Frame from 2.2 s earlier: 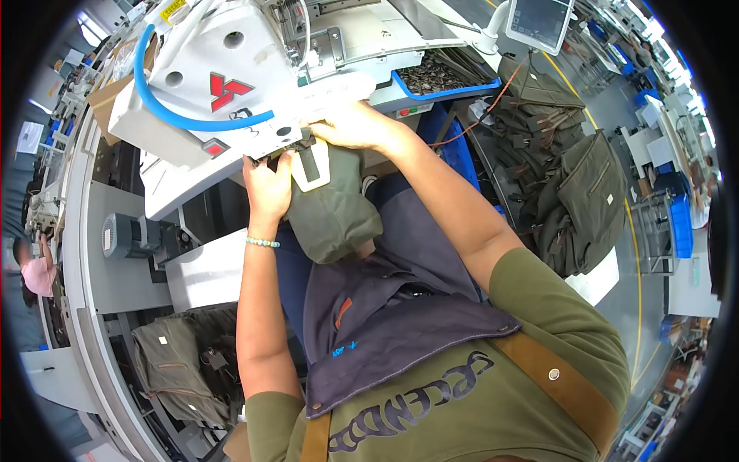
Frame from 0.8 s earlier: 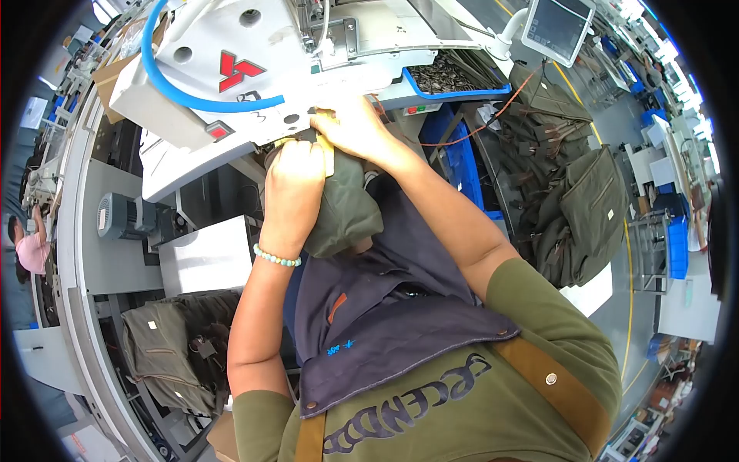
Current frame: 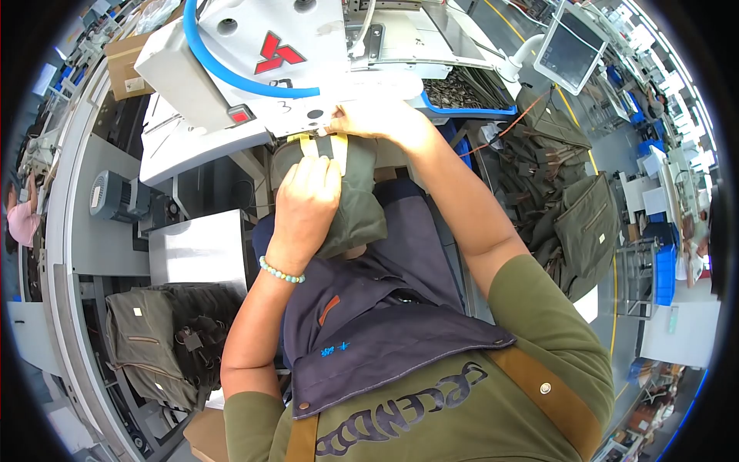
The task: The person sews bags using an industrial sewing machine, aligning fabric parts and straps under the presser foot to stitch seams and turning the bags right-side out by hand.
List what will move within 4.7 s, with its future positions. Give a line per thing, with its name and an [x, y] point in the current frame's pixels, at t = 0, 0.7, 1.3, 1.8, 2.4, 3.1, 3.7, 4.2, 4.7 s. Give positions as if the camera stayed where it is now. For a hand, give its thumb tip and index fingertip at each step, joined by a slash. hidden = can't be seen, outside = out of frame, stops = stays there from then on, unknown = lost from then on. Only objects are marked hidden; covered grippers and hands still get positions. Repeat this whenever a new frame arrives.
left hand: [330, 184]/[331, 173] [318, 183]/[321, 161] [340, 183]/[333, 166] [337, 181]/[330, 163] [289, 185]/[297, 171] [298, 185]/[304, 163] [324, 187]/[328, 161] [316, 189]/[321, 164] [299, 181]/[311, 156]

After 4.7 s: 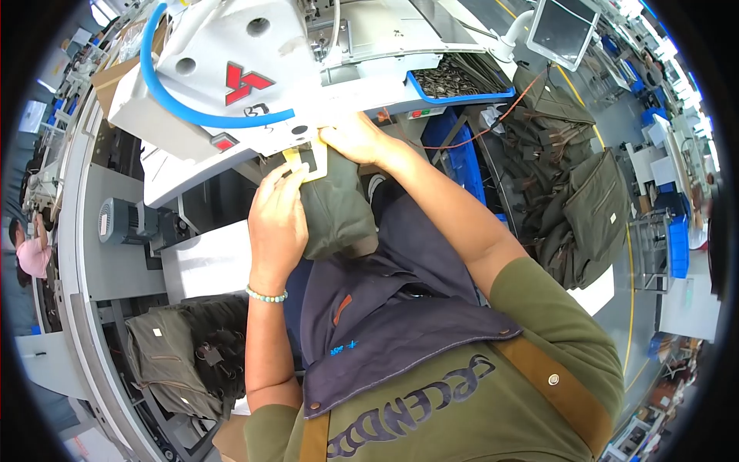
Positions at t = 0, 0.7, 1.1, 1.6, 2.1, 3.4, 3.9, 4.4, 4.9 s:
olive green zippered pouch: [335, 203] [330, 186] [336, 203] [327, 208] [328, 183] [324, 210] [334, 205] [330, 199] [324, 278]
left hand: [295, 197]/[303, 171] [283, 178]/[295, 151] [287, 191]/[298, 166] [277, 197]/[289, 171] [273, 170]/[289, 149] [295, 456]/[292, 455] [258, 180]/[257, 170] [278, 152]/[275, 170] [280, 238]/[265, 261]
right hand: [320, 134]/[309, 133] [325, 115]/[315, 102] [333, 136]/[317, 127] [325, 140]/[309, 137] [322, 116]/[315, 105] [322, 142]/[306, 139] [354, 138]/[349, 141] [342, 133]/[356, 145] [343, 238]/[362, 237]

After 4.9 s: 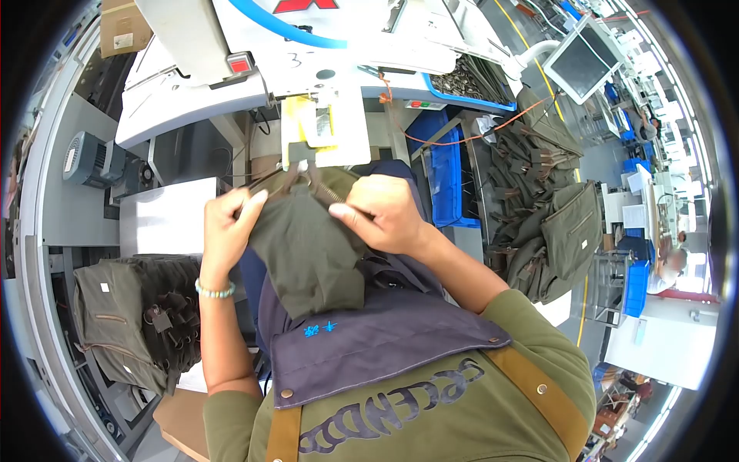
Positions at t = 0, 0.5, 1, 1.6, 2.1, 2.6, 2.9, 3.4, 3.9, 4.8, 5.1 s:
olive green zippered pouch: [307, 245] [295, 233] [298, 234] [304, 235] [308, 235] [316, 223] [325, 217] [324, 223] [345, 217] [316, 251] [321, 244]
thread snips on an orange cord: [372, 72] [390, 88] [403, 101] [305, 180] hidden hidden hidden [389, 78] stops
left hand: [264, 193]/[241, 217] [232, 212]/[218, 240] [242, 226]/[230, 253] unknown
right hand: [339, 203]/[358, 206] [366, 74]/[369, 73] [407, 107]/[401, 99] [321, 186]/[303, 167] [373, 133]/[374, 110] [374, 75]/[364, 66] [376, 81]/[366, 68] [384, 245]/[368, 229] [418, 176]/[416, 174] [355, 197]/[349, 199] [359, 192]/[353, 199]

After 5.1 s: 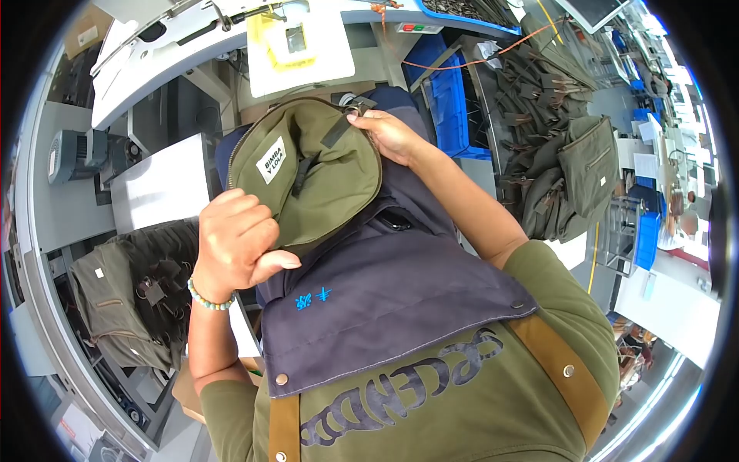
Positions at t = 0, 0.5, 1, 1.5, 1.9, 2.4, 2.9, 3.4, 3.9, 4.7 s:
olive green zippered pouch: [306, 176] [309, 176] [312, 175] [273, 181] [281, 176] [282, 176] [282, 215] [291, 223] [288, 226] [295, 227]
left hand: [310, 266]/[252, 246] [357, 270]/[311, 252] [340, 247]/[297, 221] [247, 211]/[201, 222] [245, 195]/[208, 218] [246, 188]/[224, 215] [286, 157]/[279, 138] [276, 146]/[283, 158] [283, 159]/[286, 166] [278, 157]/[282, 157]
right hand: [350, 117]/[344, 126] [298, 259]/[297, 256] [286, 265]/[280, 260] [438, 32]/[428, 34] [486, 7]/[489, 2] [394, 43]/[389, 56] [305, 153]/[284, 142] [298, 188]/[314, 186] [296, 183]/[308, 188] [305, 174]/[311, 181]

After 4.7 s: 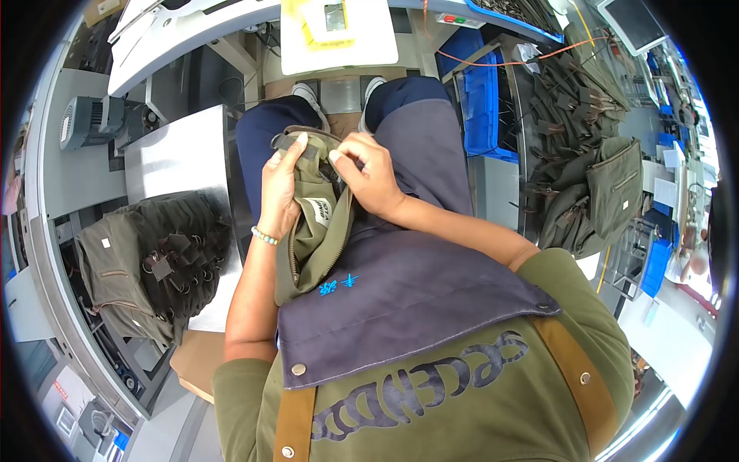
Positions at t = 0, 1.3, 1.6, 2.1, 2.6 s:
olive green zippered pouch: [314, 215] [309, 202] [333, 177] [310, 95] [336, 141]
left hand: [303, 139]/[307, 140] [292, 146]/[289, 146] [308, 229]/[298, 229] [367, 223]/[293, 210] [316, 141]/[263, 156]
right hand: [331, 161]/[336, 168] [349, 159]/[349, 166] [377, 167]/[375, 173] outside outside

